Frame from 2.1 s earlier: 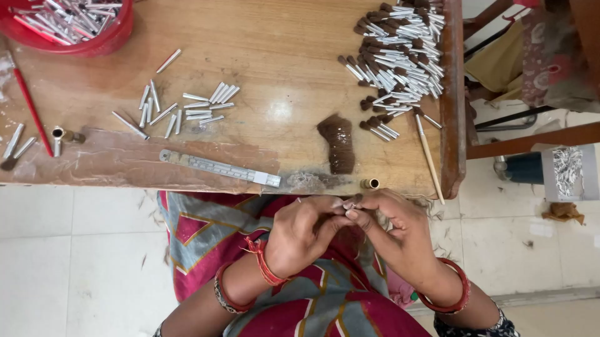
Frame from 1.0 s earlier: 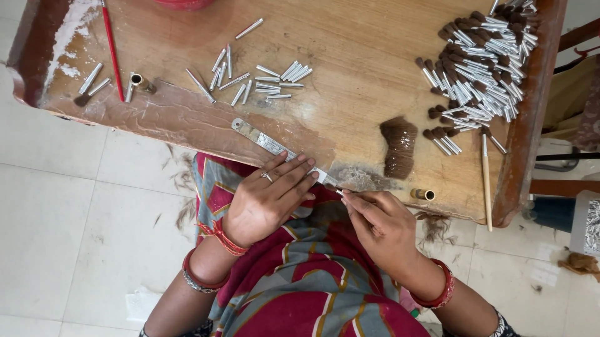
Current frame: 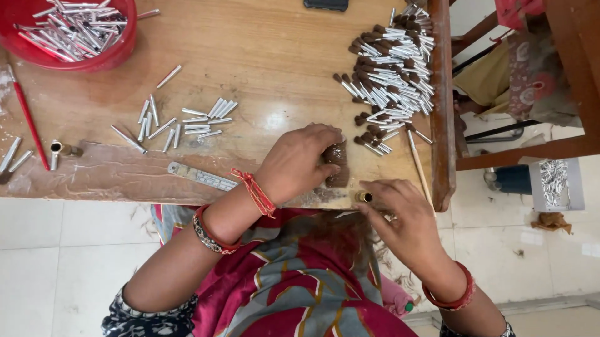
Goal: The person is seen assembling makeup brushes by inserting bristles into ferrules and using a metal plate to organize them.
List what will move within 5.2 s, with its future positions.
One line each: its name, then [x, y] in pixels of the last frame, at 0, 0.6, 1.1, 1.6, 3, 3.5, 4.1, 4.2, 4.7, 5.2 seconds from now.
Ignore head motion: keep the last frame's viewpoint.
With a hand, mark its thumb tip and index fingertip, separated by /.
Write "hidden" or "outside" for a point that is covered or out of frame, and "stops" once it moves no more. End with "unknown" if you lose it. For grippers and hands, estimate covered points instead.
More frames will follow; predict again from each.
tuft of brown bristles: hidden hidden hidden hidden [363, 230] [347, 210] [372, 192] [372, 193] [366, 199] hidden
left hand: [335, 171]/[338, 141] [344, 186]/[350, 132] [339, 189]/[348, 136] [339, 185]/[347, 136] [346, 227]/[350, 231] [349, 216]/[344, 212] [361, 203]/[372, 189] [360, 203]/[372, 188] [361, 206]/[371, 168] [360, 206]/[358, 178]
right hand: [361, 208]/[364, 185] [362, 206]/[354, 194] [357, 206]/[349, 197] [354, 208]/[347, 200] [355, 243]/[360, 216] [389, 216]/[390, 209] [385, 203]/[382, 193] [382, 206]/[380, 191] [374, 216]/[379, 192] [370, 203]/[373, 185]

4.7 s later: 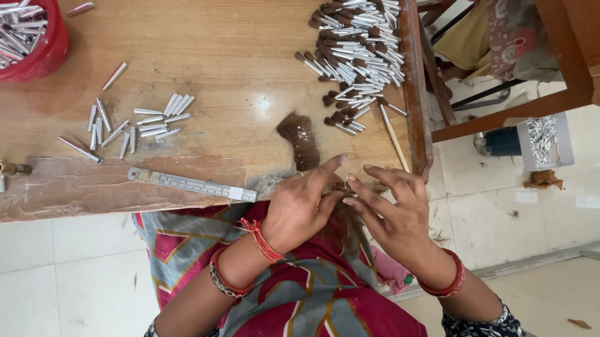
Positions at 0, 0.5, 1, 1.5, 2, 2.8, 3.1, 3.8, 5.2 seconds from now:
silver ferrule: [168, 134] [168, 134] [168, 134] [168, 134] [168, 134] [168, 134] [168, 134] [168, 134] [334, 228]
tuft of brown bristles: [339, 186] hidden hidden hidden hidden [339, 216] [342, 217] [327, 212] [326, 223]
left hand: [337, 194]/[340, 154] [336, 194]/[331, 166] [342, 191]/[333, 175] [333, 189]/[333, 177] [340, 194]/[333, 175] [332, 218]/[336, 219] [324, 217]/[327, 216] [317, 221]/[318, 222] [318, 219]/[318, 215]
right hand: [351, 202]/[352, 178] [347, 189]/[348, 170] [348, 192]/[349, 174] [343, 192]/[342, 170] [358, 178]/[357, 170] [355, 217]/[352, 209] [351, 225]/[345, 208] [346, 227]/[338, 217] [343, 230]/[342, 220]

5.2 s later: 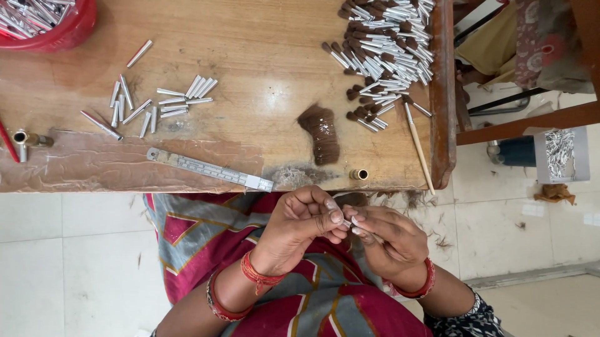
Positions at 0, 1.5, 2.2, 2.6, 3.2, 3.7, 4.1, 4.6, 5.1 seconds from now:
wooden stick: [419, 148] [419, 148] [419, 148] [419, 148] [412, 135] [351, 200] [352, 201] [412, 146] [412, 146]
silver ferrule: [349, 224] [344, 217] [345, 214] [334, 204] [304, 175] [315, 178] [326, 181] [336, 186] [344, 199]
left hand: [333, 213]/[333, 210] [331, 214]/[329, 205] [331, 214]/[328, 207] [334, 214]/[333, 199] [308, 183]/[307, 176] [313, 185]/[313, 174] [324, 191]/[320, 184] [332, 197]/[332, 188] [344, 212]/[340, 203]
right hand: [356, 227]/[358, 216] [357, 231]/[357, 208] [349, 235]/[356, 207] [344, 216]/[350, 202] [409, 154]/[418, 135] [360, 207]/[348, 192] [362, 209]/[350, 193] [398, 164]/[397, 149] [352, 203]/[351, 196]

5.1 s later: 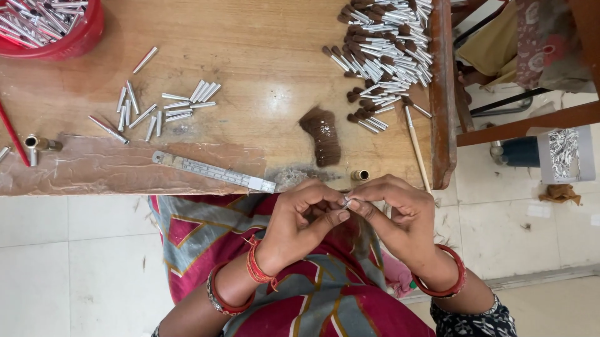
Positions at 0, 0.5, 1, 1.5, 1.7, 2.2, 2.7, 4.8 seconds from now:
silver ferrule: [346, 202] [347, 202] [340, 202] [292, 199] [284, 197] [280, 197] hidden hidden
tuft of brown bristles: hidden hidden hidden [282, 196] [274, 194] [269, 194] hidden hidden
left hand: [345, 215]/[342, 207] [345, 219]/[344, 205] [326, 244]/[332, 235] [244, 202]/[241, 183] [243, 202]/[244, 182] [249, 204]/[245, 185] [317, 152]/[315, 118] unknown
right hand: [354, 206]/[352, 199] [358, 204]/[357, 199] [342, 215]/[344, 206] [304, 208]/[299, 197] [296, 207]/[289, 196] [293, 208]/[285, 197] [373, 169]/[379, 146] unknown

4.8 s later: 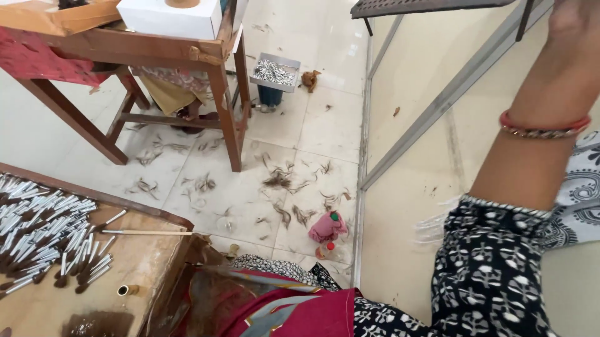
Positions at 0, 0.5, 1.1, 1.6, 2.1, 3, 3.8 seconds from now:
perforated metal plate: hidden hidden [195, 69] [60, 276] outside outside outside

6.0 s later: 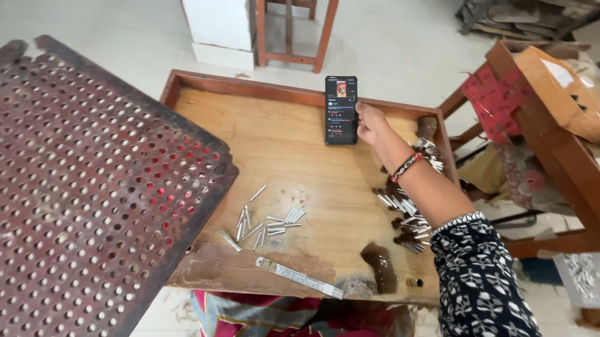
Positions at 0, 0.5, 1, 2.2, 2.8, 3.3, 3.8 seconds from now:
perforated metal plate: hidden [52, 213] [107, 209] [340, 135] [335, 141] [332, 140] [330, 149]
black smartphone: [341, 110] [256, 102] [248, 109] stops
right hand: [357, 102]/[350, 103] [276, 94]/[268, 95] [292, 88]/[284, 102] [443, 153]/[430, 147] [418, 185]/[410, 173] [403, 189]/[399, 177] [418, 219]/[418, 204]

